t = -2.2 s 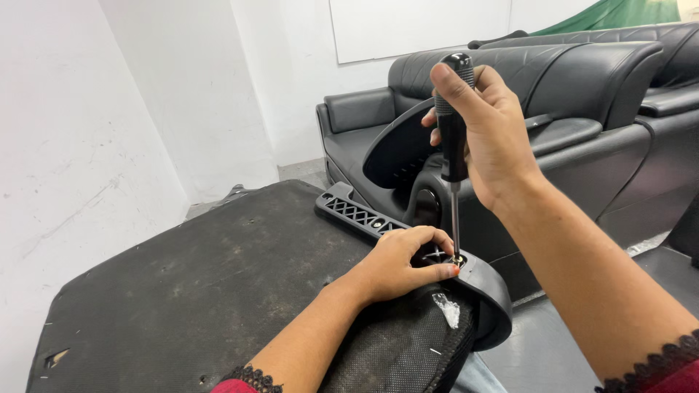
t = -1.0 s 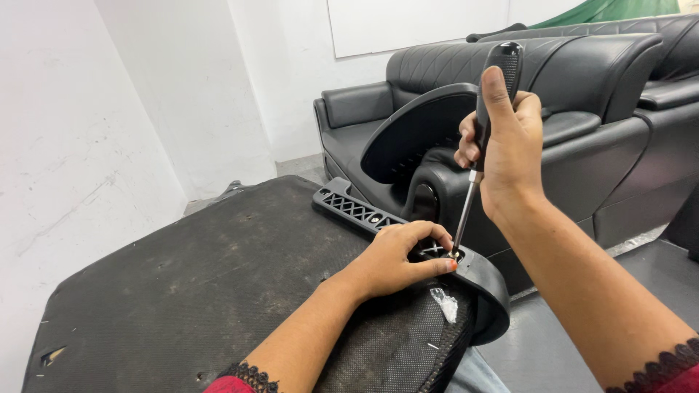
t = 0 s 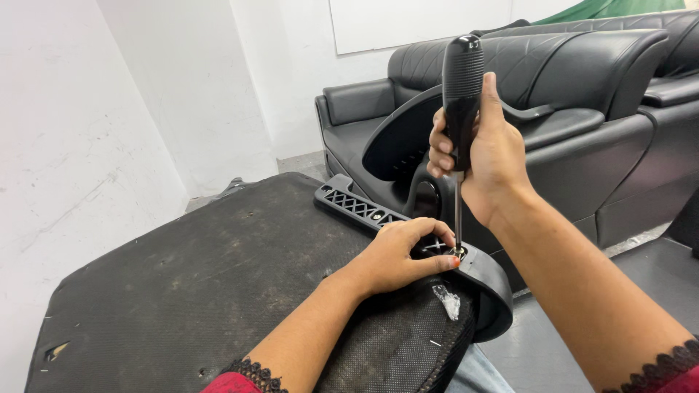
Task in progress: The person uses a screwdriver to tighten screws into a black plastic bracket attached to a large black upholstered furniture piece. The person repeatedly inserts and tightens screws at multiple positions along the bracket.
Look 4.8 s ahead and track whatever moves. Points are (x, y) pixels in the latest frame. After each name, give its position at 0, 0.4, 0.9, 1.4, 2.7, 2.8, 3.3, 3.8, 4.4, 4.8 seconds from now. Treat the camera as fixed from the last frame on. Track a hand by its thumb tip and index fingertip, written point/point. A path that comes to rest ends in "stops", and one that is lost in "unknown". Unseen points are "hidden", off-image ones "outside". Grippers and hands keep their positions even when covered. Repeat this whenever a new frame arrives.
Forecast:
black-handled Phillips screwdriver: (460, 151) (458, 151) (485, 145) (474, 143) (443, 151) (432, 170) (421, 209) stops
left hand: (456, 265)/(450, 246) (454, 265)/(448, 246) (455, 264)/(449, 245) (454, 264)/(448, 244) (448, 239)/(448, 238) (443, 228)/(449, 231) (425, 228)/(428, 262) (424, 229)/(428, 262) (426, 228)/(443, 246) (426, 228)/(440, 253)
right hand: (499, 72)/(443, 127) (475, 88)/(454, 116) (453, 131)/(458, 122) (450, 139)/(450, 125) (442, 138)/(431, 143) (430, 157)/(424, 165) (443, 238)/(444, 231) (448, 258)/(462, 252) (450, 259)/(469, 260) (460, 264)/(455, 246)

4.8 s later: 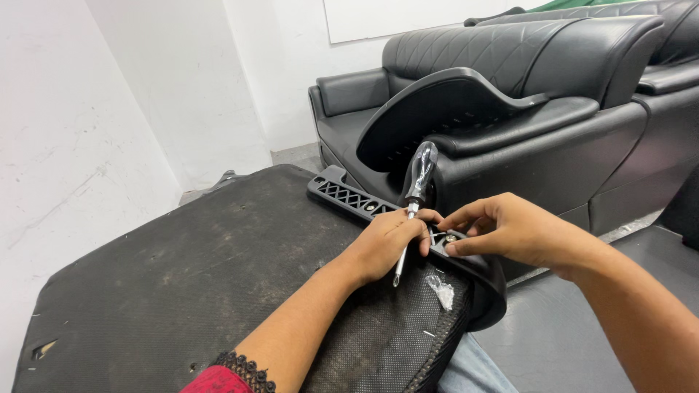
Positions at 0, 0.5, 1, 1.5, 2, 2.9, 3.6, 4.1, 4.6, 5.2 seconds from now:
black-handled Phillips screwdriver: (414, 202) (414, 202) (414, 202) (415, 202) (416, 202) (411, 203) (435, 204) (454, 204) (465, 208) (454, 207)
small metal screw: (450, 239) (452, 239) (450, 238) (450, 237) (450, 236) (466, 224) (566, 265) hidden hidden hidden
left hand: (418, 219)/(433, 243) (419, 218)/(423, 252) (418, 218)/(424, 251) (419, 220)/(435, 241) (420, 221)/(421, 254) (417, 223)/(414, 253) (436, 224)/(439, 255) (456, 224)/(458, 256) (466, 226)/(466, 258) (458, 225)/(457, 257)
right hand: (453, 254)/(447, 236) (446, 245)/(449, 239) (447, 244)/(444, 241) (444, 243)/(445, 240) (447, 243)/(451, 241) (465, 220)/(465, 208) (564, 265)/(558, 260) (627, 321)/(629, 320) (627, 331)/(630, 335) (521, 205)/(506, 207)

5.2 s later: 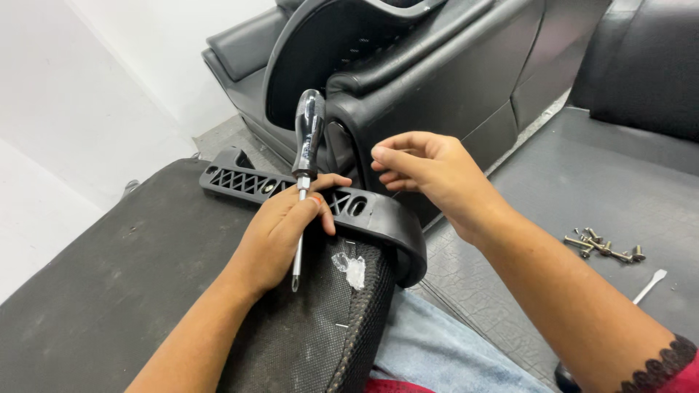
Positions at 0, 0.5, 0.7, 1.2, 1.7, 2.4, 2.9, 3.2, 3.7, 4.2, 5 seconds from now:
black-handled Phillips screwdriver: (305, 177) (298, 178) (310, 177) (313, 196) (288, 157) (221, 87) (218, 94) (219, 90) (211, 94) (224, 89) (207, 102)
small metal screw: (268, 188) (268, 188) (268, 188) (268, 188) (268, 188) (268, 188) (278, 186) (279, 185) (287, 179) stops
left hand: (313, 197)/(326, 231) (303, 204)/(315, 239) (254, 188)/(274, 206) (258, 194)/(253, 181) (262, 192)/(255, 181) (254, 194)/(261, 178) (255, 195)/(264, 180) (256, 196)/(264, 179) (254, 194)/(262, 181) (249, 208)/(263, 193) (244, 216)/(256, 193)
right hand: (380, 150)/(376, 153) (291, 148)/(296, 144) (309, 148)/(311, 157) (308, 162)/(306, 181) (294, 123)/(300, 126) (188, 58)/(204, 7) (184, 71)/(208, 19) (190, 65)/(198, 13) (187, 102)/(198, 63) (216, 80)/(210, 70) (187, 103)/(197, 84)

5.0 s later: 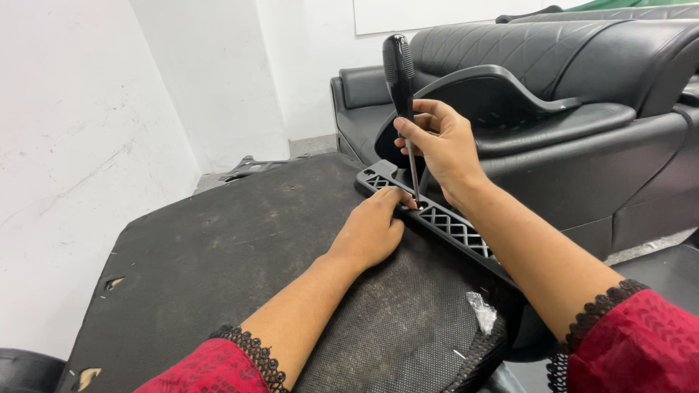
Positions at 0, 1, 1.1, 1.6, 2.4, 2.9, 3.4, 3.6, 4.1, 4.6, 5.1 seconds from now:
black-handled Phillips screwdriver: (407, 126) (416, 121) (415, 121) (445, 122) (420, 122) (391, 125) (411, 123) (420, 121) stops
right hand: (398, 122)/(403, 110) (405, 125)/(420, 110) (409, 121)/(416, 109) (427, 111)/(428, 112) (426, 113)/(412, 112) (386, 120)/(384, 128) (421, 109)/(406, 114) (407, 114)/(413, 119) (412, 120)/(428, 92) (412, 110)/(432, 85) (420, 114)/(449, 4)

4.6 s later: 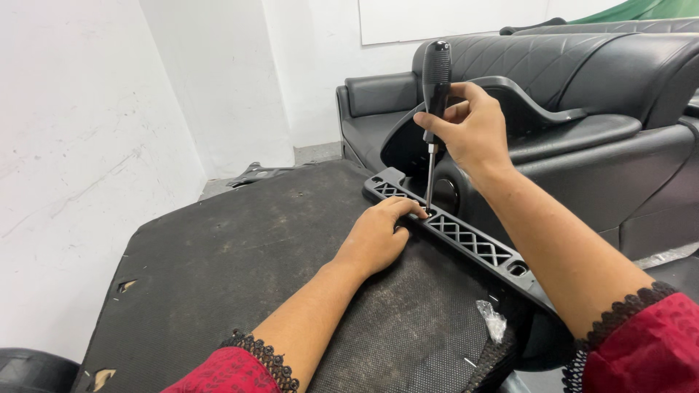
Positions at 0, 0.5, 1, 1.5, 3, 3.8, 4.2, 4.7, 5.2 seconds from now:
right hand: (420, 122)/(440, 98) (427, 126)/(457, 23) (428, 117)/(450, 42) (408, 113)/(441, 39) (411, 117)/(435, 40) (409, 129)/(427, 40) (424, 128)/(436, 40) (406, 128)/(418, 36) (398, 125)/(418, 41)

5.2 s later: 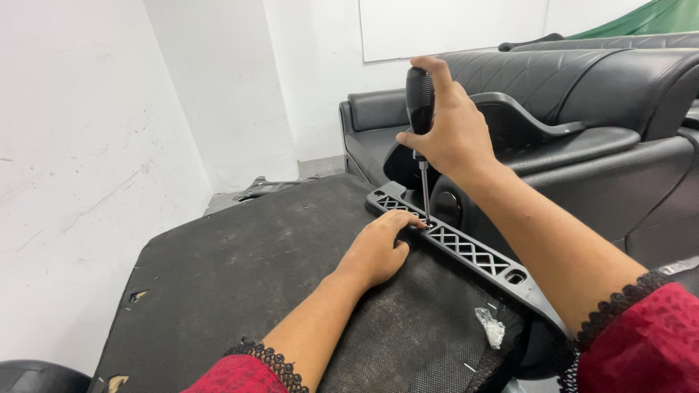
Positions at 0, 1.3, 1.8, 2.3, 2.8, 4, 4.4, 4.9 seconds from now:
black-handled Phillips screwdriver: (422, 150) (436, 149) (442, 148) (435, 146) (444, 147) (428, 148) (430, 148) (435, 149)
right hand: (401, 140)/(420, 62) (427, 147)/(446, 53) (433, 134)/(463, 57) (426, 138)/(455, 43) (430, 118)/(455, 62) (400, 102)/(424, 64) (427, 94)/(423, 62) (421, 84)/(430, 69)

